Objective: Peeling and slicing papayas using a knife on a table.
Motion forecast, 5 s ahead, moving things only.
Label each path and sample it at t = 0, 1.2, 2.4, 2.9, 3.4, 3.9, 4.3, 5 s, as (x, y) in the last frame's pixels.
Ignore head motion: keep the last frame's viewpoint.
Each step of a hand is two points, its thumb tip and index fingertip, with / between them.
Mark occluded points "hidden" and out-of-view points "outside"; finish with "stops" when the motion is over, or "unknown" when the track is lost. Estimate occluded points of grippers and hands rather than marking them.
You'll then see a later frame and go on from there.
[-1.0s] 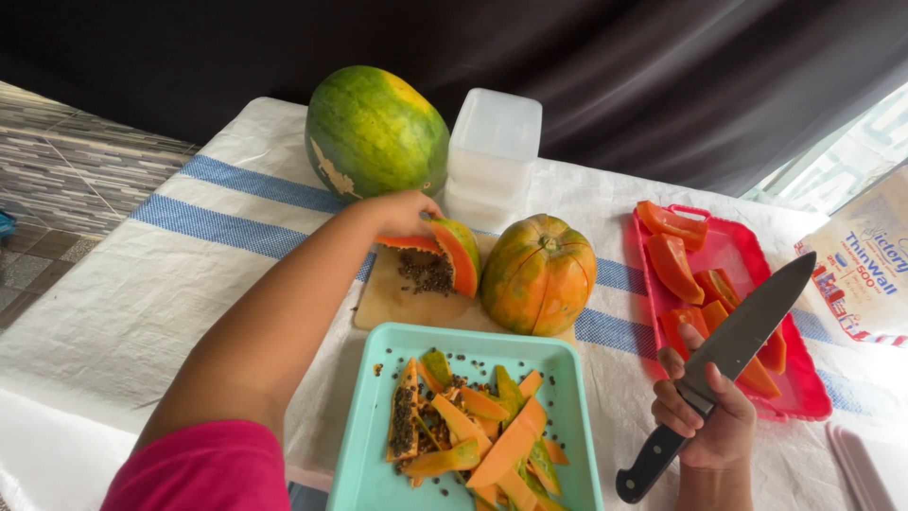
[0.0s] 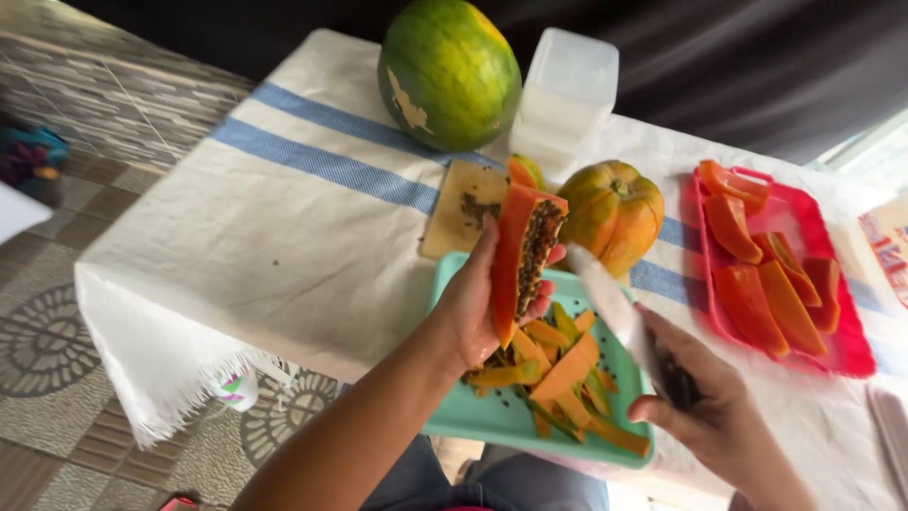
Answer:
papaya wedge with seeds: (522, 258) (514, 282) (513, 321) (524, 340) (521, 348) (522, 354) (530, 372) (499, 345)
large knife with black handle: (634, 334) (595, 431) (609, 433) (610, 417) (610, 406) (611, 406) (617, 388) (634, 394)
left hand: (484, 216)/(550, 231) (484, 262)/(523, 226) (490, 257)/(525, 248) (509, 272)/(534, 270) (511, 279)/(540, 277) (513, 285)/(541, 287) (526, 305)/(554, 315) (462, 293)/(526, 300)
right hand: (637, 416)/(645, 316) (617, 481)/(607, 415) (630, 489)/(619, 418) (635, 464)/(625, 400) (633, 460)/(625, 396) (632, 462)/(626, 397) (633, 442)/(634, 382) (645, 439)/(640, 382)

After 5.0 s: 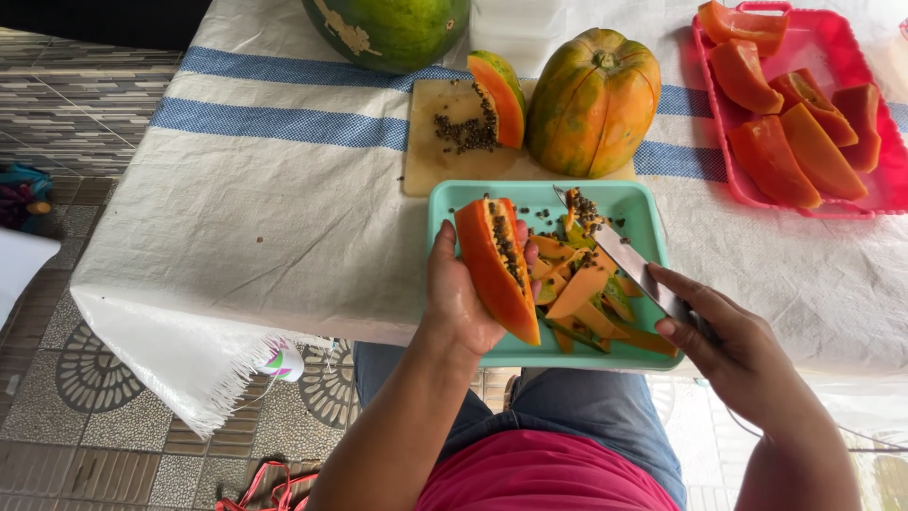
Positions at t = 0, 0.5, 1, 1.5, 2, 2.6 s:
papaya wedge with seeds: (498, 268) (493, 269) (495, 262) (512, 266) (500, 271) (505, 251)
large knife with black handle: (650, 285) (684, 312) (667, 348) (665, 342) (672, 334) (643, 314)
left hand: (448, 225)/(517, 215) (451, 217)/(506, 229) (461, 210)/(492, 225) (457, 224)/(489, 223) (462, 260)/(491, 220) (478, 209)/(495, 200)
right hand: (667, 328)/(654, 272) (694, 323)/(664, 280) (670, 322)/(620, 318) (671, 319)/(635, 329) (676, 352)/(643, 305) (675, 371)/(657, 303)

